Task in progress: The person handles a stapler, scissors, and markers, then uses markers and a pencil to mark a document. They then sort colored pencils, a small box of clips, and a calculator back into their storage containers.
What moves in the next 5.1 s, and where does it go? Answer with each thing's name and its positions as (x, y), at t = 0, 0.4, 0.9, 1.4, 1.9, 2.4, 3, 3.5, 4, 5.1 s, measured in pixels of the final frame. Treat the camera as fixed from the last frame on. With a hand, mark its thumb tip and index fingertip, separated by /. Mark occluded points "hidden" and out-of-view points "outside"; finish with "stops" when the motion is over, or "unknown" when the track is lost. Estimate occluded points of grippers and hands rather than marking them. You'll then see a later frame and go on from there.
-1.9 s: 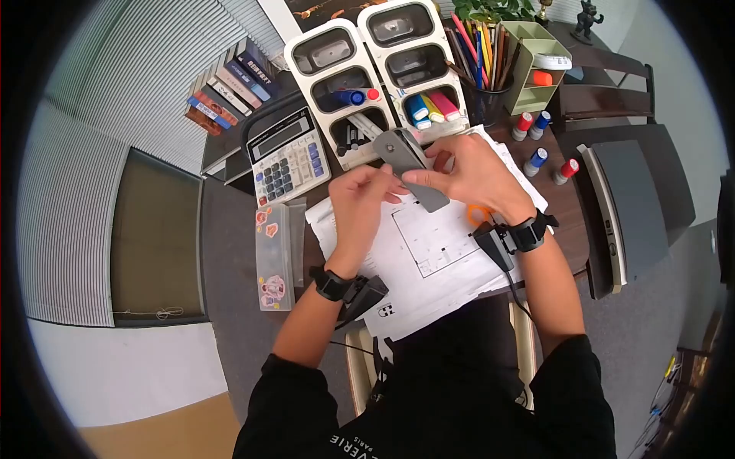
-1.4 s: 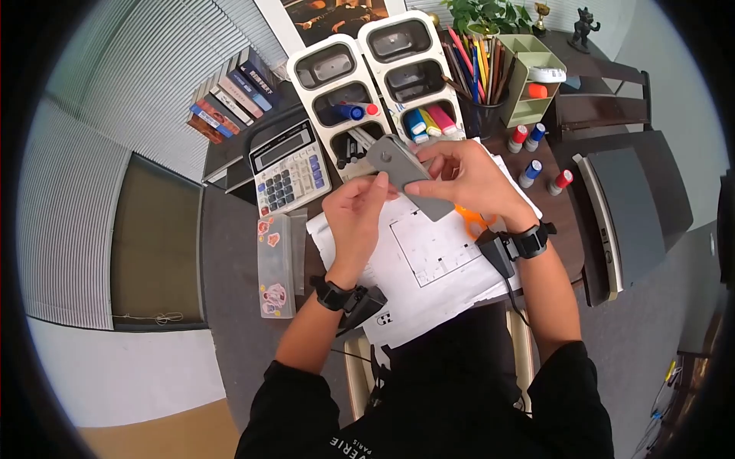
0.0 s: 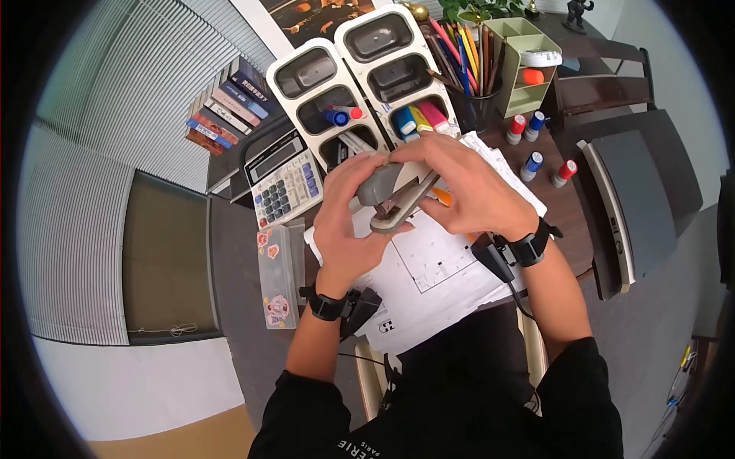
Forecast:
gray and white stapler: (396, 192) (385, 198) (388, 213) (442, 250) (432, 237) (420, 243) (412, 245) (428, 230) stops
left hand: (416, 226)/(374, 160) (405, 216)/(355, 163) (415, 223)/(378, 170) (439, 279)/(448, 216) (422, 252)/(419, 226) (411, 247)/(408, 229) (408, 246)/(404, 229) (418, 234)/(409, 222) (423, 232)/(411, 218) (420, 252)/(413, 228)
right hand: (424, 194)/(403, 159) (409, 222)/(382, 163) (418, 154)/(406, 134) (479, 248)/(474, 225) (504, 196)/(513, 256) (420, 187)/(454, 224) (430, 174)/(463, 212) (469, 150)/(497, 191) (447, 162)/(478, 202) (405, 136)/(428, 171)

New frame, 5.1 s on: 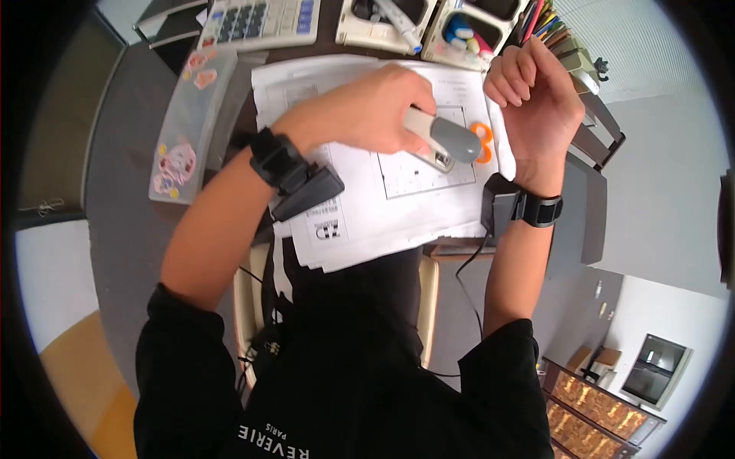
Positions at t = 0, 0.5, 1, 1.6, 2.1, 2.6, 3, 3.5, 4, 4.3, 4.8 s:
gray and white stapler: (436, 135) (455, 37) (464, 44) (448, 44) (447, 49) (463, 64) (462, 77) (451, 86) (452, 86) (455, 83) (475, 79)
left hand: (418, 154)/(418, 124) (442, 46)/(445, 33) (438, 38)/(440, 20) (419, 7)/(429, 19) (423, 23)/(433, 23) (439, 30)/(447, 31) (416, 20)/(419, 21) (375, 16)/(376, 3) (400, 17)/(402, 11) (398, 16)/(401, 9) (443, 45)/(438, 8)
right hand: (542, 42)/(536, 81) (516, 60)/(498, 21) (482, 62)/(488, 31) (459, 82)/(469, 41) (453, 85)/(460, 45) (479, 80)/(479, 58) (496, 96)/(488, 72) (495, 107)/(485, 81) (490, 107)/(483, 81) (492, 107)/(486, 81) (491, 103)/(484, 73)

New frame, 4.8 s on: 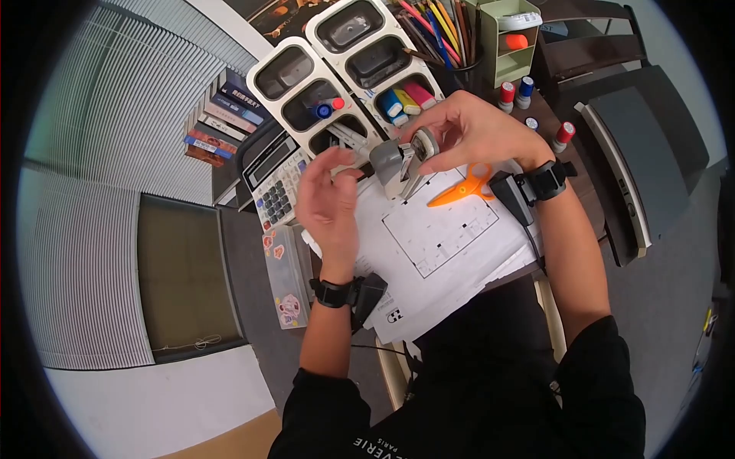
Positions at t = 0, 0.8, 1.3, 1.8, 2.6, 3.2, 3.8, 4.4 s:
gray and white stapler: (402, 164) (394, 182) (402, 187) (406, 180) (406, 180) (406, 181) (406, 180) (388, 195)
left hand: (349, 180)/(334, 148) (326, 175)/(320, 161) (344, 181)/(334, 172) (333, 187)/(323, 179) (325, 210)/(315, 189) (331, 209)/(333, 189) (312, 208)/(313, 190) (301, 205)/(302, 192)
right hand: (424, 173)/(410, 146) (431, 170)/(424, 143) (456, 169)/(450, 138) (456, 164)/(449, 134) (468, 162)/(460, 132) (470, 162)/(459, 134) (462, 161)/(456, 132) (447, 122)/(463, 115)

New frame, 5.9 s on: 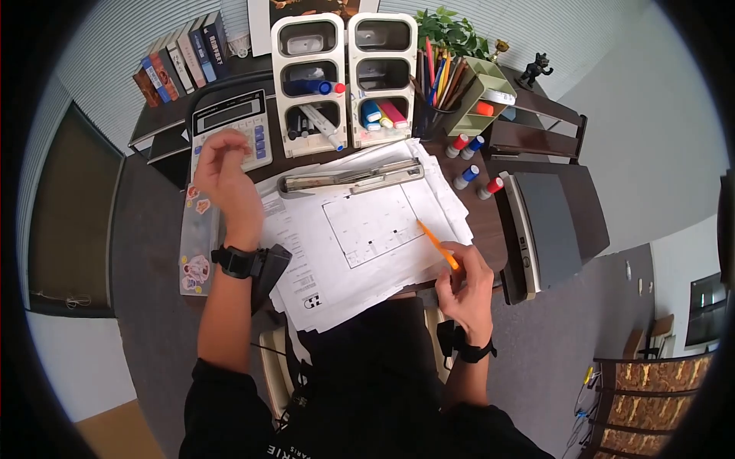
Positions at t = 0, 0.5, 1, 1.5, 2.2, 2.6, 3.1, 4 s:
orange scissors: (440, 247) (447, 238) (455, 162) (466, 163) (396, 148) (376, 159) (362, 167) (368, 169)
left hand: (241, 147)/(241, 139) (237, 146)/(239, 137) (238, 136)/(248, 131) (233, 137)/(244, 131) (316, 163)/(321, 157) (289, 144)/(295, 136) (336, 179)/(345, 165) (351, 77)/(350, 67)
right hand: (444, 270)/(444, 247) (449, 250)/(453, 239) (460, 173)/(463, 164) (476, 174)/(479, 165) (420, 152)/(413, 141) (405, 152)/(408, 143) (400, 159)/(403, 153) (396, 163)/(402, 164)

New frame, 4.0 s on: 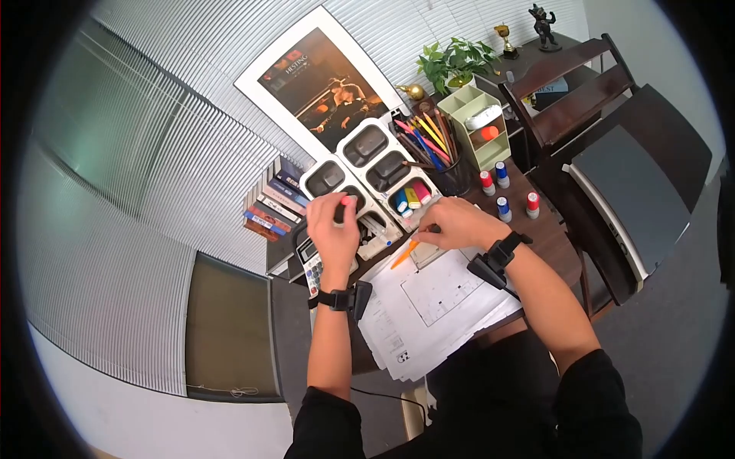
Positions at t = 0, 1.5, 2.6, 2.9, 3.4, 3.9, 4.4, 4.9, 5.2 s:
thick blue marker: (340, 212) (420, 210) (417, 233) (421, 227) (425, 225) (453, 279) (457, 282) (457, 282) (468, 275)
left hand: (351, 202)/(345, 198) (396, 247)/(387, 229) (399, 262)/(395, 250) (403, 259)/(397, 245) (410, 263)/(401, 251) (443, 298)/(429, 290) (444, 301)/(438, 298) stops
right hand: (420, 239)/(430, 235) (411, 195)/(411, 189) (402, 206)/(402, 213) (408, 199)/(404, 206) (410, 194)/(406, 202) (479, 203)/(479, 248) (487, 210)/(489, 256) (482, 217)/(491, 256) (513, 206)/(518, 246)

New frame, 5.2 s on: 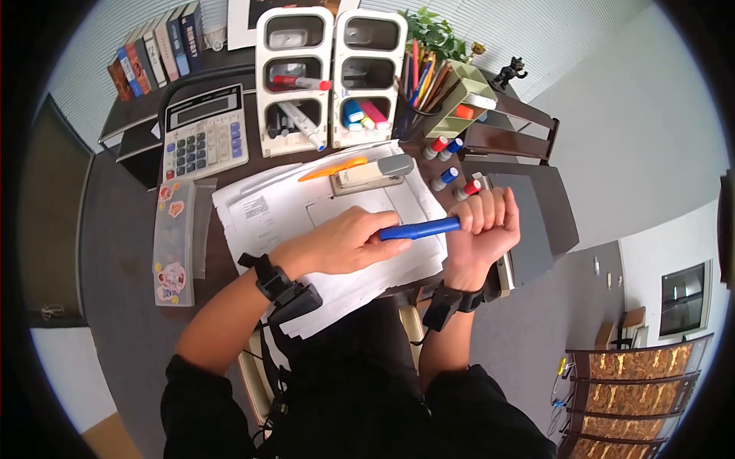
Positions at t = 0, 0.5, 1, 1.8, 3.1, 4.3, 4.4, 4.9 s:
thick blue marker: (427, 228) (462, 213) (478, 223) (477, 224) (388, 172) hidden hidden (375, 95)
red-capped white marker: (302, 83) (302, 83) (302, 83) (302, 83) (302, 83) (302, 83) (294, 80) (347, 155)
left hand: (408, 248)/(380, 243) (375, 190)/(376, 196) (365, 180)/(368, 187) (364, 183)/(368, 192) (354, 163)/(352, 147) (329, 89)/(333, 78) (327, 88)/(332, 77) (369, 130)/(364, 123)
right hand: (513, 191)/(502, 224) (525, 176)/(507, 212) (526, 184)/(513, 215) (526, 197)/(516, 226) (440, 226)/(433, 229) (432, 231)/(435, 221) stops

